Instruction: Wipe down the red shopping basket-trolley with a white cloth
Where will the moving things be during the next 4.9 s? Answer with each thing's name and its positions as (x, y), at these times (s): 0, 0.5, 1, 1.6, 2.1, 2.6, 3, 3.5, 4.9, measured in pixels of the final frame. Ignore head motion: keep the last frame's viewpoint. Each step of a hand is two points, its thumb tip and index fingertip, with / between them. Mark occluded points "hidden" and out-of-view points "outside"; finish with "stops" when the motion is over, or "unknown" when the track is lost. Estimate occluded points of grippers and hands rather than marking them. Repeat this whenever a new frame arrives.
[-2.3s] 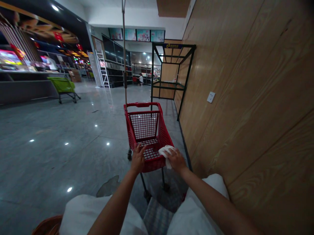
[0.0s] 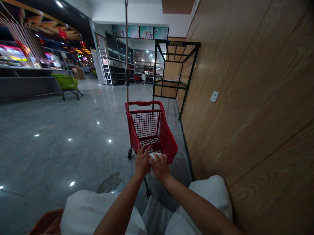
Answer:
red shopping basket-trolley: (150, 136) (150, 135) (151, 136) (161, 135) (162, 136) (160, 140) (161, 140) stops
white cloth: (156, 156) (169, 153) (147, 157) (165, 149) (165, 145) (176, 135) (161, 146) (183, 136) (173, 140)
left hand: (147, 155)/(150, 147) (145, 156)/(151, 148) (128, 147)/(128, 138) (160, 159)/(158, 150) (163, 159)/(161, 153) (146, 157)/(145, 157) (154, 154)/(152, 148) (148, 155)/(149, 148) (147, 156)/(149, 150)
right hand: (153, 162)/(150, 157) (174, 155)/(168, 152) (149, 162)/(145, 159) (167, 151)/(163, 150) (165, 149)/(160, 145) (178, 140)/(172, 136) (157, 151)/(153, 145) (183, 139)/(178, 135) (177, 144)/(170, 140)

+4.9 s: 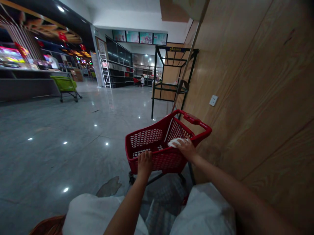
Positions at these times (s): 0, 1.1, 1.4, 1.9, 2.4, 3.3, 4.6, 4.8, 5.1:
red shopping basket-trolley: (162, 145) (162, 145) (157, 144) (152, 139) (146, 139) (143, 142) (141, 138) (138, 140) (136, 140)
white cloth: (175, 142) (200, 130) (200, 128) (176, 136) (164, 130) (173, 125) (167, 135) (163, 134) (169, 135)
left hand: (149, 159)/(150, 153) (150, 158)/(151, 152) (141, 155)/(143, 149) (162, 137)/(162, 130) (165, 140)/(162, 140) (166, 150)/(165, 147) (160, 137)/(161, 134) (160, 139)/(162, 135) (164, 142)/(163, 137)
right hand: (179, 147)/(172, 143) (207, 134)/(199, 131) (208, 133)/(200, 129) (179, 142)/(172, 138) (169, 138)/(162, 133) (175, 127)/(171, 126) (169, 135)/(165, 134) (167, 139)/(161, 137) (171, 137)/(166, 136)

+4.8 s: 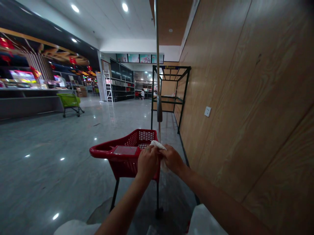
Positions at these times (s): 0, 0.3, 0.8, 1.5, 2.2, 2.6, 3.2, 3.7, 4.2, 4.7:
red shopping basket-trolley: (133, 154) (131, 154) (131, 155) (140, 153) (146, 155) (147, 158) (150, 158) stops
white cloth: (158, 147) (165, 148) (151, 147) (150, 154) (148, 161) (142, 163) (152, 166) (171, 168) (156, 168) (143, 169)
left hand: (156, 152)/(158, 148) (159, 155)/(159, 150) (152, 158)/(154, 157) (130, 157)/(135, 158) (145, 152)/(143, 155) (142, 158)/(139, 160) stops
right hand: (162, 151)/(157, 150) (167, 149)/(163, 148) (156, 150)/(151, 150) unknown

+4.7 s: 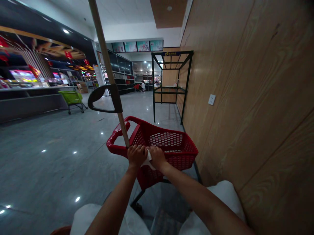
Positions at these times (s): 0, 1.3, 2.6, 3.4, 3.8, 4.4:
red shopping basket-trolley: (156, 150) (154, 148) (148, 146) (146, 146) stops
white cloth: (149, 159) (182, 155) (175, 172) (166, 173) (174, 161) (173, 157)
left hand: (145, 148)/(144, 152) (144, 144)/(142, 148) (164, 161)/(163, 165) (158, 160)/(157, 165) (158, 163)/(156, 167) (158, 158)/(156, 162)
right hand: (150, 154)/(148, 149) (185, 156)/(181, 149) (177, 178)/(169, 165) (164, 177)/(162, 166) (177, 167)/(171, 164) (175, 162)/(170, 158)

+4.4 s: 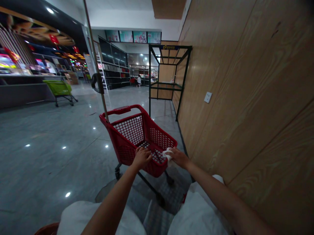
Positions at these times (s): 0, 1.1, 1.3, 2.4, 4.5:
red shopping basket-trolley: (140, 141) (147, 138) (149, 134) (159, 135) (157, 133)
white cloth: (167, 154) (168, 159) (176, 151) (180, 155) (166, 164)
left hand: (152, 155)/(150, 159) (153, 156)/(156, 149) (163, 160)/(161, 153) (167, 170)/(161, 150) (162, 169)/(161, 155)
right hand: (170, 159)/(164, 155) (170, 159)/(163, 156) (178, 152)/(170, 148) (182, 156)/(175, 150) (161, 161)/(159, 151)

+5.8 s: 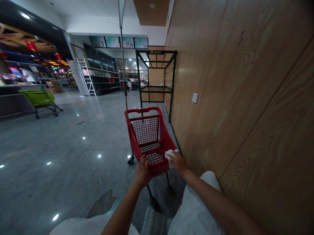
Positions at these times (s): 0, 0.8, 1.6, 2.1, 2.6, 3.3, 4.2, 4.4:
white cloth: (170, 156) (163, 158) (157, 159) (164, 157) (166, 155) (167, 156) (158, 160) (152, 165)
left hand: (149, 170)/(151, 162) (149, 168)/(151, 157) (146, 168)/(147, 157) (147, 168)/(148, 157) (145, 168)/(146, 158) (142, 168)/(145, 158) (148, 167)/(149, 157) (145, 170)/(147, 159)
right hand: (171, 158)/(166, 154) (161, 161)/(156, 155) (150, 164)/(145, 158) (162, 161)/(156, 155) (171, 157)/(164, 153) (170, 157)/(164, 153) (151, 167)/(148, 159) (151, 167)/(146, 160)

